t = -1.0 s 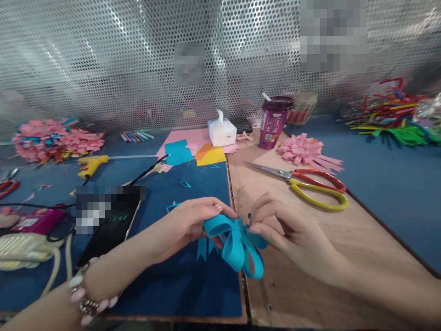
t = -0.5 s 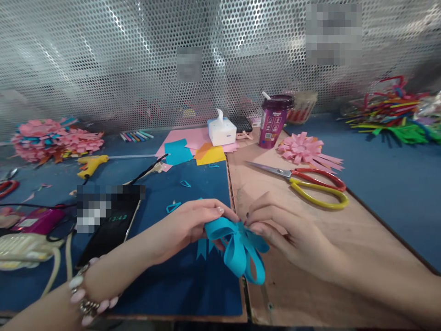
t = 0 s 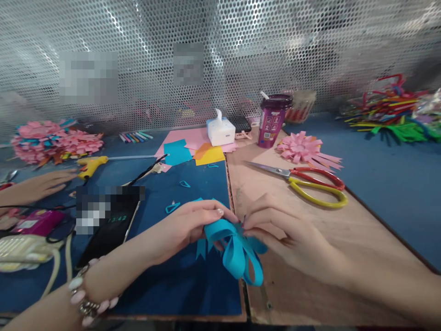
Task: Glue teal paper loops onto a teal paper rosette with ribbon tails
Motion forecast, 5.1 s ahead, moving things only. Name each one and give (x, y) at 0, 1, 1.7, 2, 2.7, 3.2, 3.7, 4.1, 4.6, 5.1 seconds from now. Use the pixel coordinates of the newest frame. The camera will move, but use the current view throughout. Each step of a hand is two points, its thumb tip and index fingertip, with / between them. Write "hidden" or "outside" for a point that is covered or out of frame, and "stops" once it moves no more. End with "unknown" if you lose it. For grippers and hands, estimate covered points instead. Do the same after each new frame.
left hand: (225, 211)/(237, 222) (227, 213)/(237, 221) (228, 215)/(239, 223) (229, 217)/(239, 224) stops
right hand: (251, 229)/(244, 231) (247, 238)/(238, 234) (243, 241)/(239, 238) (243, 234)/(243, 237) (241, 240)/(248, 240) (242, 249)/(253, 241) (245, 238)/(258, 239) (248, 228)/(258, 237) (245, 236)/(240, 238) (249, 229)/(232, 227)

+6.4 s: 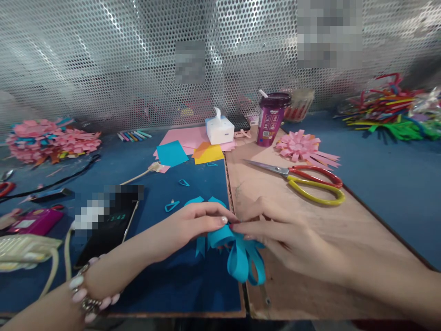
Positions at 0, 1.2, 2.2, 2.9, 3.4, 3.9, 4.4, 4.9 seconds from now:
left hand: (227, 221)/(237, 223) (228, 222)/(236, 223) (227, 222)/(238, 224) (228, 221)/(239, 224) (228, 221)/(238, 224) (228, 221)/(240, 226) (232, 224)/(241, 237) (229, 221)/(236, 229)
right hand: (253, 232)/(233, 233) (252, 231)/(232, 229) (253, 233)/(236, 234) (255, 223)/(247, 225) (252, 233)/(240, 233) (266, 218)/(241, 220) (251, 219)/(235, 219) (246, 224)/(238, 230)

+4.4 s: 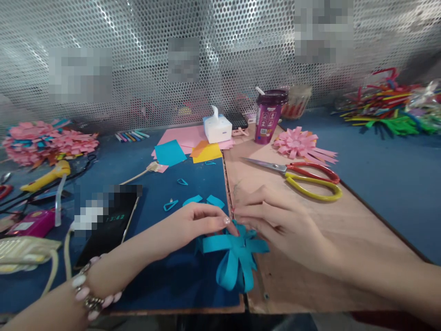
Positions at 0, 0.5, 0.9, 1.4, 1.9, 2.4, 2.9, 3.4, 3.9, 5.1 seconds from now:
teal paper rosette: (237, 248) (236, 244) (236, 244) (236, 244) (235, 244) (236, 245) (237, 245) (235, 247) (234, 234) (237, 243)
left hand: (229, 221)/(239, 234) (227, 219)/(234, 226) (226, 218)/(237, 224) (225, 218)/(233, 225) (226, 217)/(236, 228) (225, 217)/(235, 228) (225, 217)/(235, 228) (230, 218)/(233, 233) (228, 228)/(226, 228) (224, 213)/(230, 217)
right hand: (247, 216)/(232, 216) (243, 221)/(236, 227) (253, 218)/(231, 219) (252, 221)/(236, 230) (250, 240)/(248, 240) (256, 231)/(249, 235) (251, 231)/(251, 238) (244, 216)/(234, 215) (239, 215)/(233, 215) (230, 220)/(229, 227)

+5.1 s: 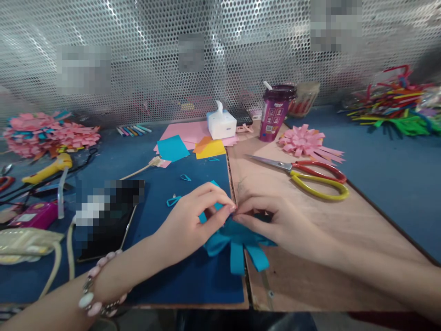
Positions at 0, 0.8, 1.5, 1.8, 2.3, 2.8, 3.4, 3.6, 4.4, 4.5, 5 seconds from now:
teal paper rosette: (238, 238) (238, 238) (238, 238) (247, 243) (242, 240) (243, 199) (239, 198) (241, 198) (242, 203) (242, 204) (239, 207)
left hand: (230, 209)/(236, 214) (235, 210)/(238, 218) (228, 200)/(242, 213) (242, 250)/(256, 227) (215, 204)/(238, 201) (227, 217)/(234, 183) (229, 195)/(223, 174) (229, 198)/(224, 175) (232, 206)/(225, 179) (232, 207)/(226, 179) (238, 216)/(230, 180)
right hand: (236, 217)/(235, 224) (245, 212)/(233, 211) (257, 199)/(246, 201) (276, 181)/(271, 185) (266, 245)/(236, 225) (257, 193)/(248, 213) (248, 207)/(254, 219) (251, 205)/(254, 215) (249, 210)/(244, 216) stops

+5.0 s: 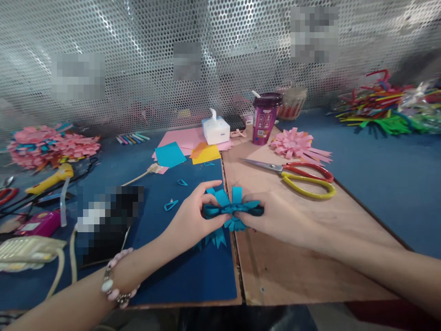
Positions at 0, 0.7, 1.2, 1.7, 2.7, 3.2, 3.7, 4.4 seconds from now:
teal paper rosette: (232, 209) (229, 197) (211, 184) (195, 172) (201, 176) (194, 175) (192, 178) (193, 193)
left hand: (230, 217)/(222, 184) (220, 193)/(213, 172) (187, 187)/(193, 175) (187, 203)/(180, 201) (184, 195)/(182, 193) (178, 179)/(182, 181) (177, 183)/(182, 181) (164, 204)/(177, 193)
right hand: (238, 213)/(235, 218) (238, 193)/(234, 199) (222, 180)/(221, 181) (201, 170)/(206, 162) (211, 167)/(213, 165) (212, 171)/(213, 167) (215, 174)/(212, 173) (216, 196)/(213, 193)

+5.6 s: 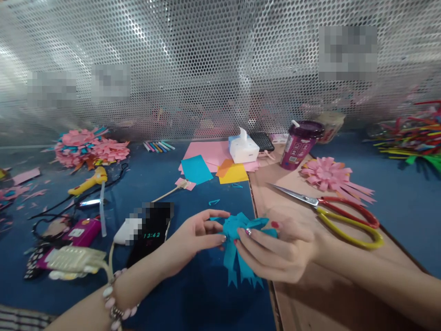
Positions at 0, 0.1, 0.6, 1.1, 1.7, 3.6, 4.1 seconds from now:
teal paper rosette: (243, 234) (243, 235) (240, 235) (238, 237) (235, 203) (240, 221) (240, 221)
yellow hot glue gun: (93, 180) (93, 180) (93, 180) (93, 180) (93, 180) hidden (192, 142)
left hand: (228, 238)/(231, 216) (228, 240)/(231, 217) (229, 241)/(231, 216) (229, 241)/(228, 218) (220, 224)/(217, 202) unknown
right hand: (251, 245)/(239, 269) (249, 248)/(241, 264) (245, 252)/(237, 248) (245, 255)/(238, 253) (241, 197)/(241, 181) (255, 185)/(246, 179) unknown

